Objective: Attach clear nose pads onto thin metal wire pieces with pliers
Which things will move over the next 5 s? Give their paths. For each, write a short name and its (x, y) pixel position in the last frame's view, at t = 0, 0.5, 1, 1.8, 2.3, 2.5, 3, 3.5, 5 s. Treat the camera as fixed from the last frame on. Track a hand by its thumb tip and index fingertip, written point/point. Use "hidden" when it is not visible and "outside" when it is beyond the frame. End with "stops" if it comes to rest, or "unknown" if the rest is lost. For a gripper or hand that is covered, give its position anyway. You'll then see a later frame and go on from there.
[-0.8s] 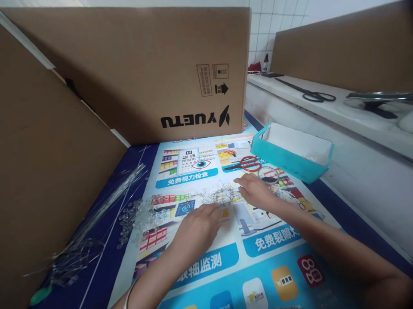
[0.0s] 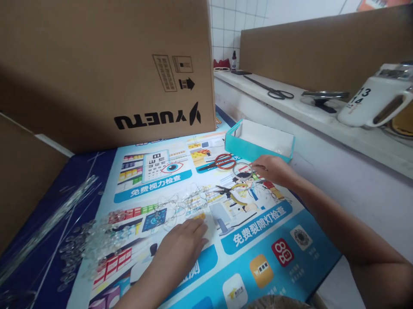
teal cardboard box: (259, 143) (259, 143) (259, 145) (275, 158) (277, 166) (275, 167) (276, 170) (275, 170) (275, 164)
small clear plastic bag: hidden hidden hidden (297, 173) (297, 173) (297, 187) (296, 189) (297, 173) (265, 153)
left hand: (204, 238)/(209, 227) (217, 245)/(221, 235) (214, 248)/(221, 236) (243, 208)/(258, 193) (257, 196)/(265, 190) (262, 198)/(269, 191) (264, 200)/(268, 196) (264, 200)/(268, 195) (269, 191)/(274, 185)
right hand: (256, 167)/(253, 169) (242, 199)/(238, 190) (264, 163)/(264, 149) (283, 190)/(280, 192) (300, 180)/(294, 180) (305, 173)/(300, 169) (293, 181)/(289, 174) (307, 163)/(305, 163) (288, 189)/(286, 183)

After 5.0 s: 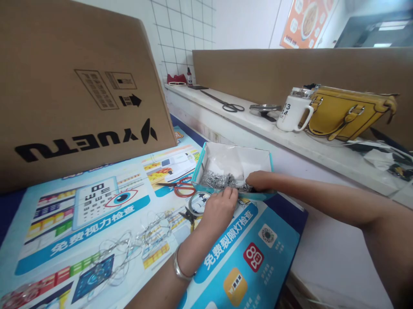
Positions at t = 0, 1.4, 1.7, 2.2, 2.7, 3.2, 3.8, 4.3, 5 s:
bunch of black rubber bands: (245, 185) (211, 249) (212, 250) (214, 247) (207, 256) (204, 235) stops
single black rubber band: hidden hidden hidden hidden hidden hidden (193, 239) (183, 251) (189, 257)
left hand: (231, 199)/(235, 191) (225, 187)/(234, 176) (224, 188)/(234, 176) (230, 184)/(237, 169) (194, 265)/(198, 255) (193, 256)/(199, 252) (185, 256)/(190, 252) (180, 255)/(181, 260) (180, 260)/(177, 267)
right hand: (252, 191)/(250, 186) (218, 242)/(215, 248) (218, 239)/(211, 249) (217, 237)/(212, 245) (216, 255)/(213, 255) (205, 227)/(201, 230) (200, 232)/(198, 237) (187, 253)/(188, 256) (193, 251)/(188, 264)

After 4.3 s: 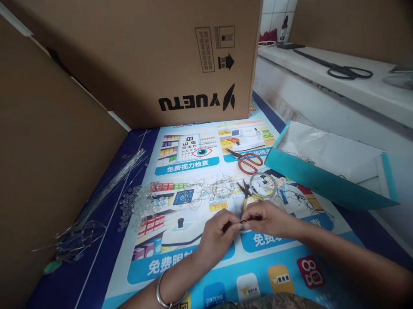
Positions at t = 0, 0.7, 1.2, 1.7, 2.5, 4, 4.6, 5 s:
single black rubber band: (242, 222) (251, 233) (241, 219) (230, 173) (228, 178) stops
left hand: (240, 224)/(239, 228) (240, 229)/(237, 233) (243, 226)/(241, 236) (178, 184)/(179, 186) (178, 186)/(183, 186) (183, 190)/(185, 190) (177, 186)/(180, 187) (185, 189)/(189, 187)
right hand: (246, 226)/(245, 228) (259, 233)/(252, 241) (238, 223)/(223, 223) (231, 172)/(232, 178) (228, 178)/(231, 185) stops

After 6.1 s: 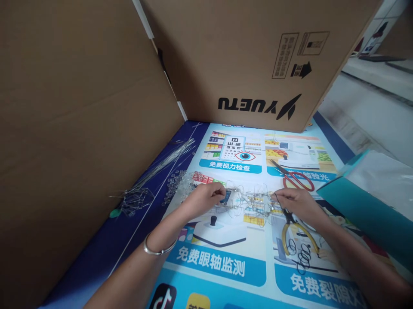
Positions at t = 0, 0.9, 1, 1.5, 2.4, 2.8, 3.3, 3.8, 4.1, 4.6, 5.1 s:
bunch of thin metal wire pieces: (250, 202) (250, 202) (249, 202) (250, 202) (256, 198) (260, 189) (261, 164) (260, 168) (261, 168) (259, 168) (262, 174)
left hand: (221, 196)/(224, 199) (227, 195)/(227, 193) (226, 192)/(222, 195) (232, 197)/(224, 195) (238, 190)/(231, 187) (241, 181)/(236, 179) (241, 164)/(240, 162) (244, 164)/(244, 162) (245, 165)/(244, 163) (245, 163)/(244, 163) (254, 170)/(254, 167)
right hand: (275, 197)/(273, 199) (276, 198)/(276, 203) (276, 198)/(275, 202) (278, 198)/(274, 202) (280, 188)/(279, 195) (286, 179)/(286, 187) (290, 160)/(287, 167) (280, 160)/(277, 166) (281, 159)/(278, 166) (276, 160)/(273, 168) (271, 169)/(266, 175)

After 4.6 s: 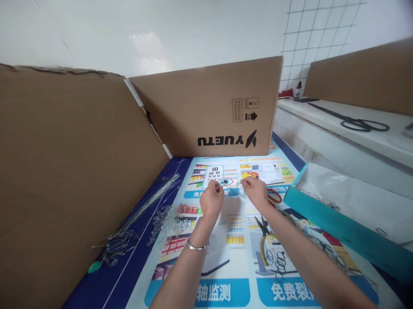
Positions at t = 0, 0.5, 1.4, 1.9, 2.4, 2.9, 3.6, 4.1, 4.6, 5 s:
bunch of thin metal wire pieces: (233, 190) (235, 194) (238, 197) (238, 199) (240, 200) (240, 201) (242, 204) stops
single black rubber band: hidden hidden (239, 204) (240, 205) (241, 205) (240, 207) (248, 200) (252, 204) (251, 202) (254, 199)
left hand: (220, 188)/(220, 187) (228, 192)/(228, 190) (236, 202)/(237, 199) (238, 202)/(237, 200) (239, 201)/(236, 199) (237, 203)/(235, 201) (236, 203)/(234, 202) (238, 204)/(233, 201) (235, 200)/(228, 198) (235, 199)/(228, 198)
right hand: (244, 181)/(244, 187) (240, 188)/(239, 194) (243, 203)/(242, 210) (245, 208)/(244, 215) (247, 208)/(242, 213) (246, 211)/(244, 216) (253, 202)/(248, 203) (255, 205)/(253, 208) (253, 204)/(251, 207) (256, 199)/(254, 204)

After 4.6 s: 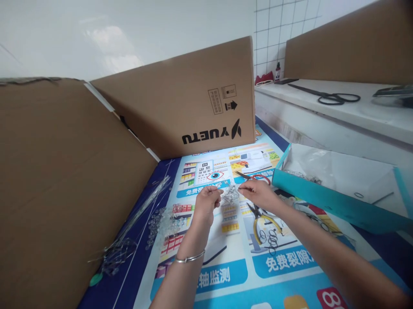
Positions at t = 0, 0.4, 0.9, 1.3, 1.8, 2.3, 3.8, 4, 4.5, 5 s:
single black rubber band: (239, 190) (241, 186) (243, 188) (242, 197) (242, 199) (234, 202) (245, 200) stops
left hand: (224, 190)/(217, 190) (223, 189)/(217, 189) (225, 191)/(220, 191) (228, 193)/(224, 194) (231, 197)/(226, 198) (231, 198)/(229, 200) (226, 196)/(224, 197) stops
right hand: (241, 191)/(239, 194) (243, 186)/(242, 191) (244, 190)/(243, 192) (242, 199)/(244, 200) (244, 201)/(244, 201) (238, 202)/(236, 203) (246, 203)/(246, 203) (246, 203)/(246, 204) (247, 200)/(248, 200) (246, 198)/(247, 201)

